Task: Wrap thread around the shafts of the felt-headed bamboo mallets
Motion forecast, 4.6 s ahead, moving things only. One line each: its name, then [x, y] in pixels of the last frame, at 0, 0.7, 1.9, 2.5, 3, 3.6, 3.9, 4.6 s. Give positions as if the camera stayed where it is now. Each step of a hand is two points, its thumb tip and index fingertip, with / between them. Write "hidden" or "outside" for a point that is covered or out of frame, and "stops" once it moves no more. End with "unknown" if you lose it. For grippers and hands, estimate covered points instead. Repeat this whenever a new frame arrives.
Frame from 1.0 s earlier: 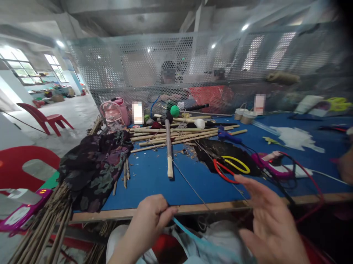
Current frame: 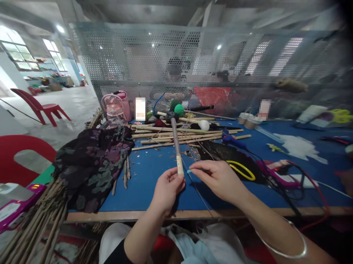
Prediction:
felt-headed bamboo mallet: [177, 145] [177, 143] [177, 142] [176, 143] [175, 143] [177, 143] [178, 144] [183, 150]
light blue flexible strip: [189, 172] hidden [231, 146] [229, 150] [225, 155] [236, 177] [243, 181] [208, 212]
left hand: [186, 173]/[181, 168] [186, 172]/[181, 167] [188, 174]/[182, 170] [176, 170]/[177, 169] [177, 171]/[176, 166] [179, 171]/[175, 166] [178, 171]/[175, 167] [194, 208]/[196, 206]
right hand: [194, 169]/[189, 172] [183, 163]/[179, 164] [182, 163]/[181, 167] [180, 160]/[179, 163] [178, 163]/[178, 165] [187, 176]/[183, 176] [191, 167]/[189, 168] [200, 210]/[199, 215]

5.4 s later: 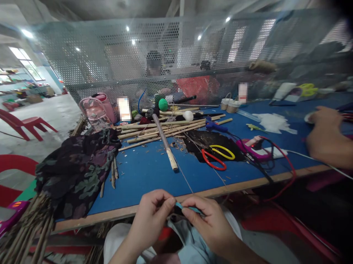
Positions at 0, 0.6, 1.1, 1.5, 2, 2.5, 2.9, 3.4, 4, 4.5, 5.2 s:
felt-headed bamboo mallet: [165, 142] [165, 131] [161, 119] [158, 128] [154, 136] [157, 140] [157, 140] [153, 122] [161, 116] [157, 142] [155, 142]
light blue flexible strip: [190, 209] [219, 225] [211, 215] [210, 212] [214, 216] [165, 157] [160, 156] [163, 136] [182, 162] [216, 176] [205, 184]
left hand: [175, 198]/[175, 210] [171, 144]/[176, 146] [157, 118]/[167, 117] [154, 137]/[159, 138] [157, 159]/[154, 154] [161, 170]/[160, 167] [161, 170]/[160, 164] [157, 133]/[153, 126] [164, 123]/[159, 115] [160, 172]/[159, 171] [152, 173]/[151, 170]
right hand: [183, 209]/[182, 214] [188, 173]/[189, 179] [185, 165]/[186, 169] [188, 160]/[186, 160] [176, 162]/[174, 165] [170, 157]/[168, 158] [164, 156]/[163, 157] [164, 138]/[158, 137] [166, 124]/[162, 115] [173, 178]/[169, 174] [181, 147]/[178, 150]

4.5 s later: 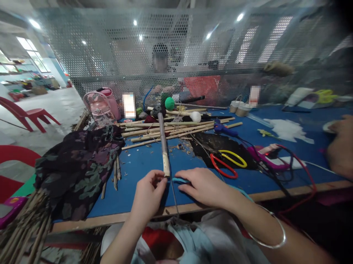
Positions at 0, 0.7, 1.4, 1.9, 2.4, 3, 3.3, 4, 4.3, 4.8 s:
felt-headed bamboo mallet: [164, 144] [162, 143] [162, 143] [162, 143] [162, 143] [168, 139] [170, 133] [167, 137] [166, 133] [166, 137]
light blue flexible strip: [234, 189] [229, 201] [114, 153] [118, 143] [120, 144] [118, 154] stops
thin gray thread: [175, 198] [175, 198] [175, 198] [175, 198] [175, 198] [179, 194] [184, 187] [192, 178] [195, 181] [193, 185]
left hand: [167, 177]/[166, 175] [158, 178]/[157, 174] [83, 131]/[91, 133] [148, 140]/[148, 142] [144, 149]/[142, 147] [174, 165]/[176, 160] [173, 157]/[173, 151] [176, 149]/[167, 154] [169, 145]/[168, 151] [167, 148]/[171, 153]
right hand: [181, 185]/[176, 179] [195, 153]/[189, 155] [161, 198]/[158, 184] [165, 147]/[169, 153] [165, 145]/[169, 154] [164, 149]/[167, 153] [169, 152]/[166, 152] [176, 137]/[184, 141] [174, 144]/[179, 148] [173, 150]/[177, 152]

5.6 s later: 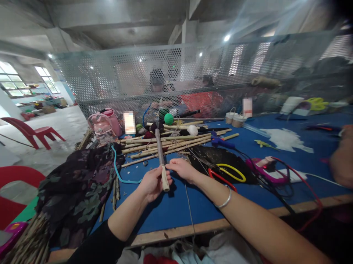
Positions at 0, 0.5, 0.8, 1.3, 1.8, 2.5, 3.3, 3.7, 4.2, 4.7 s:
left hand: [163, 167]/[166, 169] [165, 167]/[168, 169] [165, 169]/[169, 171] [167, 171]/[172, 173] [174, 183]/[174, 175] [168, 169]/[171, 172] [179, 172]/[168, 174] [174, 170]/[172, 176] [175, 172]/[171, 177] [173, 171]/[170, 174]
right hand: [166, 165]/[174, 169] [166, 163]/[175, 169] [166, 165]/[174, 170] [168, 167]/[167, 169] [167, 168]/[167, 168] stops

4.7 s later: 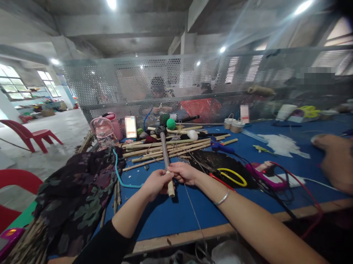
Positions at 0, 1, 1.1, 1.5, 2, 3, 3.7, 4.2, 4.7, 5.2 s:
left hand: [176, 174]/[172, 178] [166, 172]/[166, 175] [167, 172]/[166, 174] [169, 170]/[167, 174] [172, 173]/[174, 168] [175, 175]/[176, 171] [177, 178]/[174, 172] [178, 181]/[174, 171] [178, 181]/[174, 173] [178, 180]/[170, 167]
right hand: [166, 168]/[171, 170] [170, 162]/[173, 164] [173, 158]/[176, 162] [170, 168]/[172, 171] [171, 167]/[173, 171] [168, 168]/[173, 173] [168, 169]/[172, 173] stops

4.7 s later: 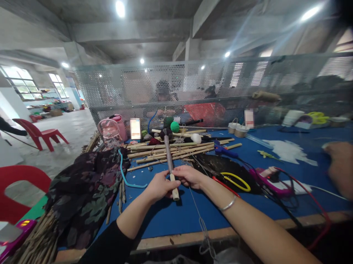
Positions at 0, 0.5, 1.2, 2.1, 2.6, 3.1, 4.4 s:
thin gray thread: [198, 210] [198, 210] [197, 210] [196, 211] [195, 208] [195, 203] [194, 204]
left hand: [182, 182]/[178, 175] [181, 181]/[173, 169] [183, 182]/[169, 168] [182, 181]/[178, 187] [181, 181]/[171, 183] [179, 178]/[176, 181] [178, 178]/[174, 180]
right hand: [171, 172]/[174, 175] [172, 171]/[173, 173] [172, 173]/[174, 173] [170, 173]/[173, 175] [168, 174]/[171, 176] [170, 173]/[174, 174] [217, 172]/[217, 166]

